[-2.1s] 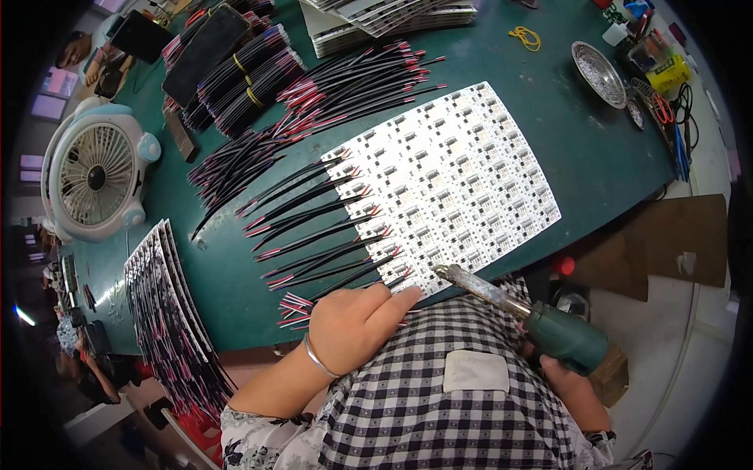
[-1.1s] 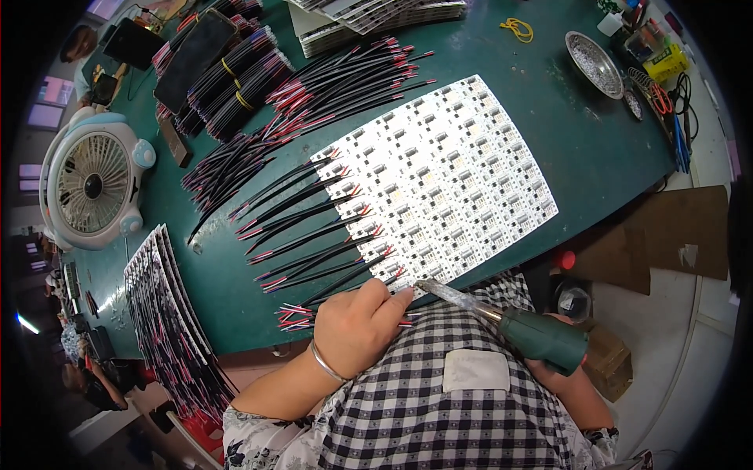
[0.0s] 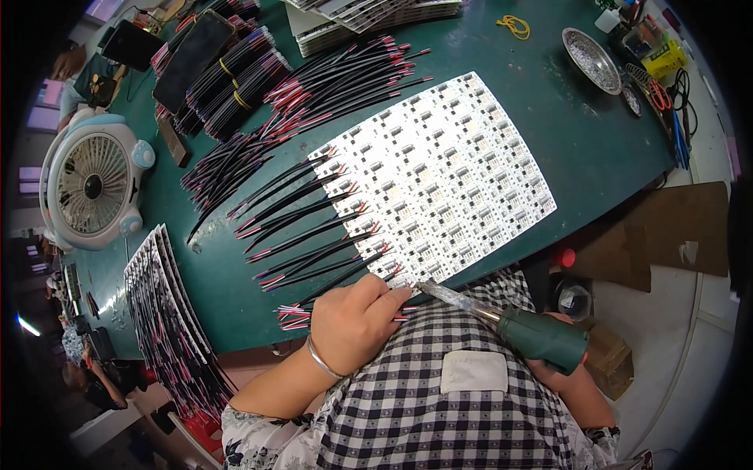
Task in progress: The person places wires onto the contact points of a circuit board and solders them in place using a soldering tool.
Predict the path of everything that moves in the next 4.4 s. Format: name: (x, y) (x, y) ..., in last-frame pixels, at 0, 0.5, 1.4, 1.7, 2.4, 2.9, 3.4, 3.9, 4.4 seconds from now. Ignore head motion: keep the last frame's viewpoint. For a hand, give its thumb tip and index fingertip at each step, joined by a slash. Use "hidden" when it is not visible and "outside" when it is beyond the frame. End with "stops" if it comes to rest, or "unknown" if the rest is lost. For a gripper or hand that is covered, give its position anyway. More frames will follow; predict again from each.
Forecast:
green soldering gun: (526, 331) (529, 333) (580, 298) (582, 169) (582, 165) (587, 166) (590, 160) (591, 159) (570, 175)
bunch of black wires with red tips: (308, 316) (308, 316) (307, 313) (305, 316) (336, 80) hidden hidden hidden hidden
bunch of black wires with purple tips: hidden hidden hidden hidden hidden (234, 160) (188, 167) (170, 209) (285, 193)
left hand: (393, 317)/(406, 294) (383, 309)/(404, 294) (389, 310)/(407, 294) (380, 313)/(403, 299) (386, 87)/(391, 60) (229, 177)/(230, 148) (196, 184)/(192, 178) (169, 198)/(169, 178) (327, 177)/(336, 158)
right hand: (519, 361)/(517, 337) (523, 364)/(523, 337) (561, 338)/(557, 288) (583, 198)/(557, 173) (585, 188)/(562, 169) (592, 192)/(569, 170) (591, 188)/(569, 167) (596, 190)/(574, 169) (559, 219)/(532, 176)

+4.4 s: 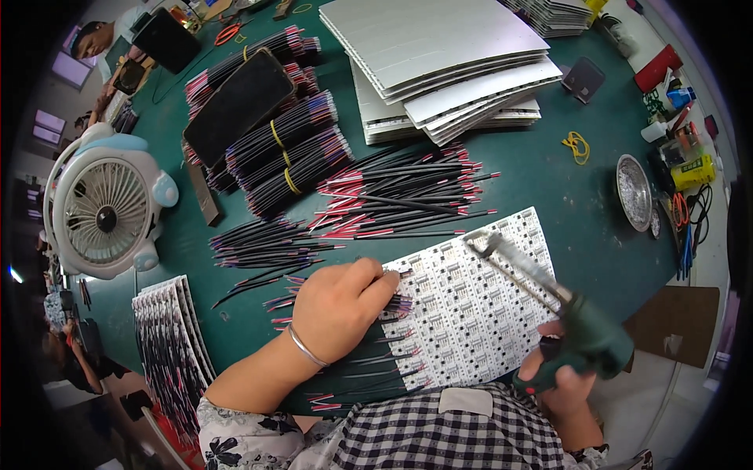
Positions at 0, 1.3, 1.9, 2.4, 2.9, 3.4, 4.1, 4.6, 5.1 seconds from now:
green soldering gun: (584, 329) (514, 336) (507, 338) (539, 323) (525, 340) (520, 348) (506, 349) (514, 349) (506, 353)
bunch of black wires with purple tips: (335, 303) (329, 299) (329, 299) (329, 298) (336, 316) stops
left hand: (378, 294)/(390, 279) (377, 287)/(388, 273) (371, 292)/(389, 276) (365, 296)/(381, 273) (380, 303)/(385, 291) (375, 316)/(392, 291) (379, 306)/(397, 288) stops
right hand: (564, 370)/(553, 316) (487, 370)/(488, 349) (485, 375)/(489, 352) (517, 359)/(513, 320) (506, 376)/(502, 339) (494, 382)/(494, 362) (487, 384)/(493, 358) (492, 384)/(491, 365) (487, 391)/(494, 360)

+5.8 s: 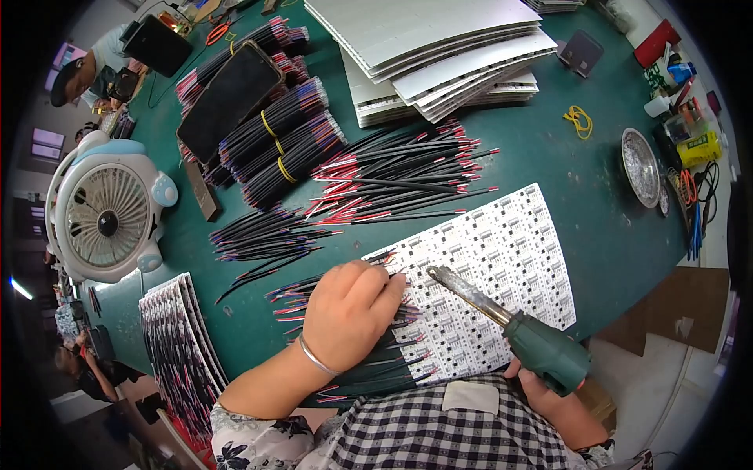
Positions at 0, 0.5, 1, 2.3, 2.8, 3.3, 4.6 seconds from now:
green soldering gun: (534, 341) (518, 343) (521, 345) (552, 344) (530, 360) (521, 358) (516, 368)
bunch of black wires with purple tips: (342, 313) (350, 323) hidden (352, 337) stops
right hand: (507, 375)/(507, 356) (499, 381)/(508, 349) (499, 381)/(506, 351) (529, 378)/(526, 334) (508, 394)/(511, 368) (504, 391)/(506, 365) (504, 391)/(500, 373)

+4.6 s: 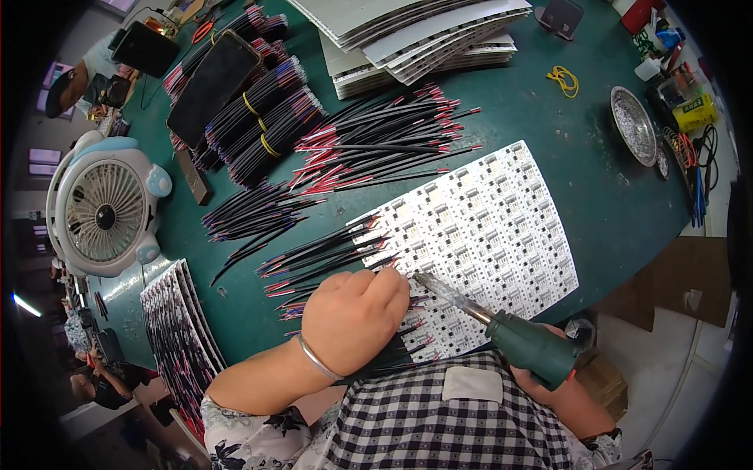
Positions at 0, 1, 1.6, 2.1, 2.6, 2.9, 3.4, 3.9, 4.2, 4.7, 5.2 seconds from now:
green soldering gun: (518, 338) (534, 343) (525, 343) (532, 347) (524, 349) (549, 346) (563, 341) (536, 360) (525, 357) (538, 361) (525, 361)
bunch of black wires with purple tips: (346, 313) (352, 330) (353, 330) (354, 329) (354, 331) (355, 333) (361, 354) (362, 352) (361, 351) (360, 341) (361, 344)
left hand: (388, 305)/(401, 281) (393, 320)/(408, 298) (397, 320)/(410, 298) (398, 318)/(409, 299) (400, 319)/(413, 304) (398, 323)/(413, 305) (410, 338)/(409, 326) (405, 330)/(418, 315) stops
right hand: (506, 364)/(501, 345) (514, 373)/(507, 350) (512, 372)/(511, 349) (515, 371)/(512, 361) (514, 375)/(512, 354) (524, 376)/(520, 343) (544, 375)/(535, 330) (520, 383)/(518, 363) (515, 382)/(514, 362) (519, 381)/(515, 364) (513, 385)/(515, 363)

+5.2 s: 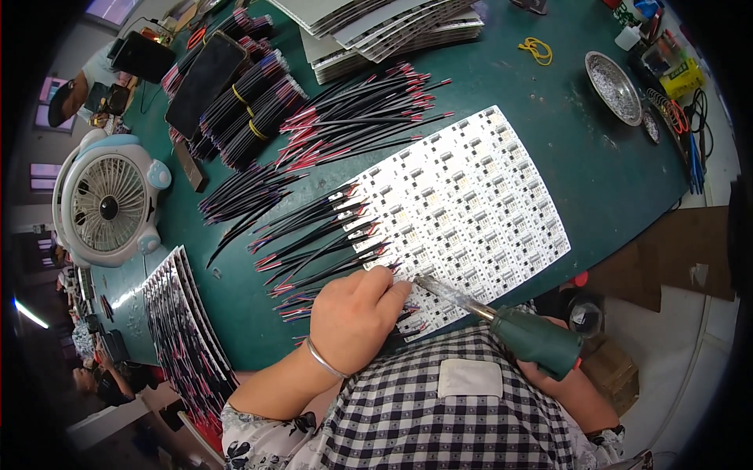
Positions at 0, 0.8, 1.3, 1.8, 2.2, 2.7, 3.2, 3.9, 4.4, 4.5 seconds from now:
green soldering gun: (522, 334) (561, 325) (549, 341) (538, 339) (531, 341) (539, 343) (531, 347) (597, 307) (584, 316) (585, 318)
left hand: (390, 301)/(403, 288) (374, 315)/(386, 302) (400, 310)/(416, 293) (402, 316)/(412, 301) (404, 315)/(411, 301) (400, 310)/(411, 300) (404, 311)/(414, 303) (291, 192)/(287, 186) (251, 182)/(246, 177) (251, 182)/(248, 175)
right hand: (511, 361)/(511, 336) (543, 362)/(535, 313) (528, 371)/(529, 343) (525, 366)/(523, 341) (520, 368)/(523, 337) (524, 369)/(520, 350) (523, 374)/(520, 352) (578, 343)/(579, 294) (561, 350)/(568, 297) (560, 354)/(568, 302)

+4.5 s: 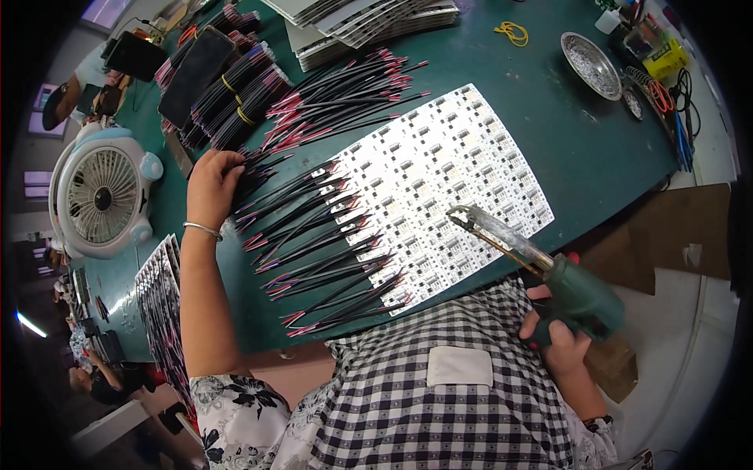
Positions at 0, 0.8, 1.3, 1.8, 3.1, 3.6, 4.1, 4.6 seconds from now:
green soldering gun: (573, 288) (555, 327) (527, 326) (531, 326) (535, 331) (575, 287) (581, 275) (587, 262)
single black wire with purple tips: (251, 167) (347, 297) (350, 299) (349, 301) (351, 306) (343, 316) stops
bunch of black wires with red tips: hidden hidden hidden hidden hidden hidden (350, 82) (219, 55)
left hand: (238, 171)/(235, 164) (383, 309)/(399, 294) (394, 306)/(403, 293) (389, 307)/(403, 296) (393, 309)/(406, 300) (354, 268)/(366, 247) (330, 101)/(339, 73) (266, 68)/(255, 55)
right hand: (549, 325)/(553, 273) (535, 359)/(529, 334) (518, 356)/(519, 326) (520, 357)/(517, 334) (518, 357)/(518, 330) (558, 320)/(556, 275) unknown

